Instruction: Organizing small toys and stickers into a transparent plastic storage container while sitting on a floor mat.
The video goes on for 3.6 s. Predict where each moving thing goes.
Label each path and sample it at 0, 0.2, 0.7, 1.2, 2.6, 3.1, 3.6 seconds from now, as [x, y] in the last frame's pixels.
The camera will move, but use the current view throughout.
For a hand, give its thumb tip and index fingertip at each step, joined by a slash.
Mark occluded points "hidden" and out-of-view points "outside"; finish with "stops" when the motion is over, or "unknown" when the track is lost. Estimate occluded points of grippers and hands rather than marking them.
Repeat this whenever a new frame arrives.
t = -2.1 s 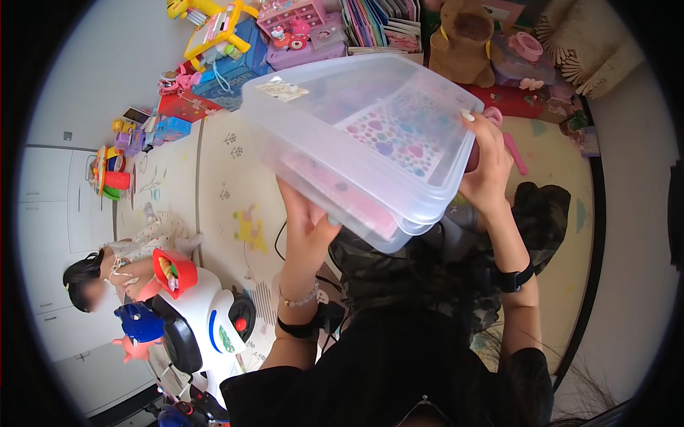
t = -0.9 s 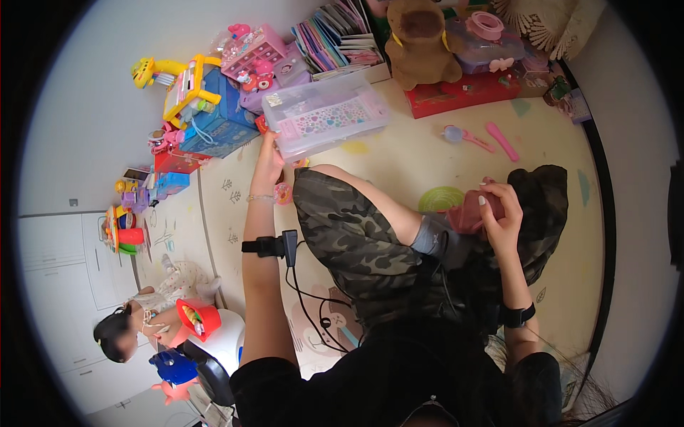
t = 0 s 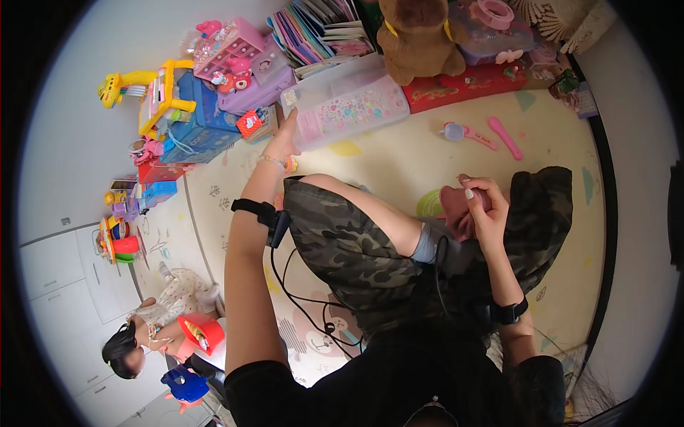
dusty pink cloth: [461, 210] [456, 200] [484, 173] [452, 172] stops
brown bear toy: hidden hidden [265, 178] [265, 178] [273, 169] [285, 156] [292, 152]
left hand: [292, 110]/[294, 118] [300, 115]/[299, 117] [240, 145]/[243, 129] [276, 193]/[260, 182] [272, 169]/[261, 163] [266, 166]/[258, 156] [299, 159]/[286, 142]
right hand: [470, 193]/[468, 185] [480, 180]/[477, 172] [509, 161]/[506, 149] [455, 172]/[463, 151] [456, 177]/[461, 158] [452, 185]/[455, 159] [453, 187]/[455, 162]

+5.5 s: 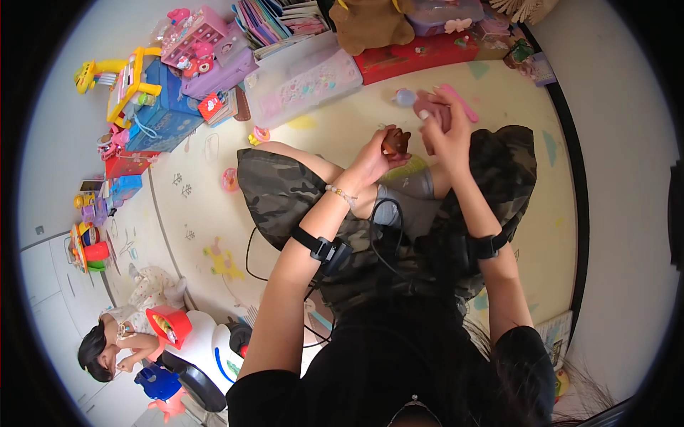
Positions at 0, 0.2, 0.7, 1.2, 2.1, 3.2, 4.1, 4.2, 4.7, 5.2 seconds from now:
dusty pink cloth: [430, 110] [379, 117] [426, 120] [421, 150] [426, 125] [421, 138] [415, 135] [424, 147] stops
left hand: [388, 128]/[406, 132] [381, 130]/[395, 127] [387, 124]/[409, 132] [389, 131]/[404, 137] [402, 141]/[401, 124] [405, 146]/[403, 129] [407, 148]/[395, 127] [410, 157]/[403, 132] [406, 149]/[398, 118] [408, 151]/[401, 123]
right hand: [419, 121]/[419, 101] [378, 151]/[376, 130] [416, 115]/[415, 110] [416, 127]/[407, 120] [425, 132]/[423, 111] [425, 146]/[418, 130] [424, 143]/[416, 127] [428, 143]/[417, 126] [418, 132]/[414, 119] [421, 130]/[416, 124]

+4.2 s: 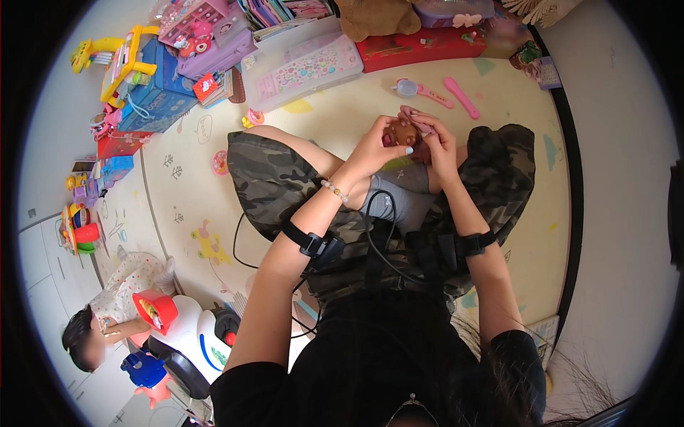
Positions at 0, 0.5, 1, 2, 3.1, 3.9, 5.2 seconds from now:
dusty pink cloth: [421, 139] [419, 141] [422, 142] [413, 142] [423, 133] [413, 135] [393, 145]
brown bear toy: [401, 133] [401, 124] [402, 130] [392, 121] [301, 84] [239, 88] [357, 133]
left hand: [407, 149]/[401, 123] [403, 140]/[396, 107] [404, 142]/[400, 113] [401, 130]/[394, 120] [271, 95]/[315, 72] [233, 84]/[245, 78] [332, 121]/[346, 106]
right hand: [426, 136]/[416, 117] [416, 124]/[413, 110] [419, 122]/[415, 115] [403, 135]/[406, 110] [434, 118]/[433, 102] [426, 120]/[424, 108] [394, 119]/[382, 112]

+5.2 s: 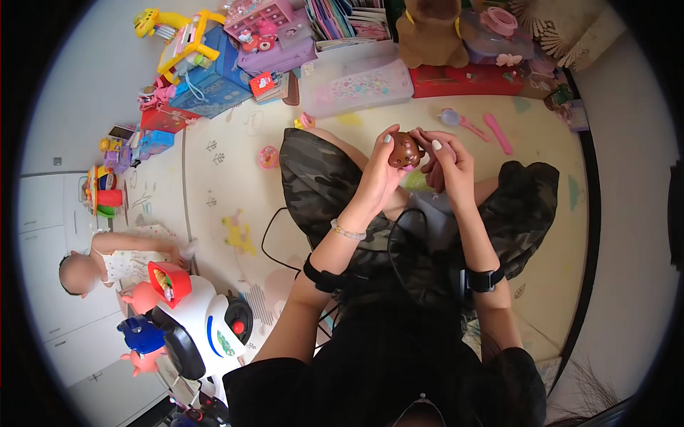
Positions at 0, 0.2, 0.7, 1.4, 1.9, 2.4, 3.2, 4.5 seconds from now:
dusty pink cloth: [434, 165] [422, 160] [439, 160] [427, 171] [427, 174] [426, 172] [414, 171] [381, 132]
brown bear toy: [404, 151] [401, 155] [398, 150] [294, 82] [309, 74] [311, 77] [411, 146] hidden
left hand: [385, 135]/[396, 125] [385, 136]/[400, 129] [376, 133]/[400, 137] [282, 74]/[293, 77] [316, 68]/[303, 65] [322, 79]/[308, 74] [373, 131]/[379, 101] [297, 91]/[308, 95]
right hand: [438, 142]/[428, 135] [422, 162]/[415, 142] [435, 166]/[426, 144] [443, 154]/[438, 145] [446, 155]/[440, 149] [444, 154]/[439, 148] [406, 145]/[410, 135] [377, 97]/[375, 109]

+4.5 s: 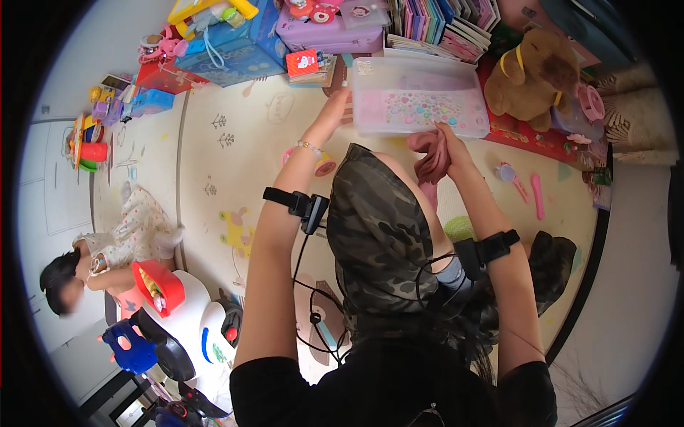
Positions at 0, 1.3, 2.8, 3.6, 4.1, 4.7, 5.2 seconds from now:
clear plastic storage box: [417, 97] [422, 59] [417, 98] [431, 101] stops
dusty pink cloth: [431, 160] [443, 183] [455, 173] [517, 213] [509, 212] stops
brown bear toy: hidden hidden hidden [479, 187] [472, 174] [357, 55] [339, 64]
left hand: [349, 85]/[356, 91] [405, 130]/[402, 105] [359, 107]/[362, 93] [448, 192]/[452, 168] [475, 186]/[465, 162] [366, 58]/[350, 46] [349, 61]/[340, 55]
right hand: [439, 121]/[429, 131] [476, 118]/[433, 124] [469, 142]/[450, 141] [544, 192]/[532, 182] [536, 192]/[526, 182] [527, 191]/[520, 184] [525, 193]/[519, 188]

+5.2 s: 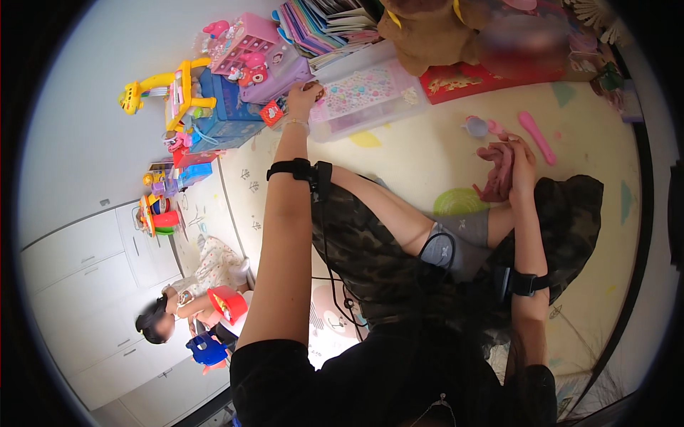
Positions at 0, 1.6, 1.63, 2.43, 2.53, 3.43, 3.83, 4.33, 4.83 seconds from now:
dusty pink cloth: [497, 170] [512, 163] [513, 163] [504, 171] [498, 178] [457, 199] [493, 183] [453, 170] [444, 184]
yellow toy cup with pink lid: [296, 185] [296, 185] [296, 185] [272, 165] [309, 154] [446, 170] [463, 175] [467, 203] hidden
left hand: [316, 86]/[310, 84] [235, 211]/[234, 191] [243, 184]/[240, 164] [266, 175]/[283, 145] [294, 168]/[327, 133] [453, 186]/[446, 155] [468, 192]/[455, 157] [475, 217]/[474, 187] [470, 201]/[466, 184]
right hand: [513, 139]/[504, 137] [529, 136]/[518, 128] [526, 135]/[515, 127] [521, 142]/[511, 138] [513, 152]/[502, 147] [467, 169]/[465, 163] [512, 166]/[504, 158] [452, 164]/[455, 164] [436, 182]/[436, 174]

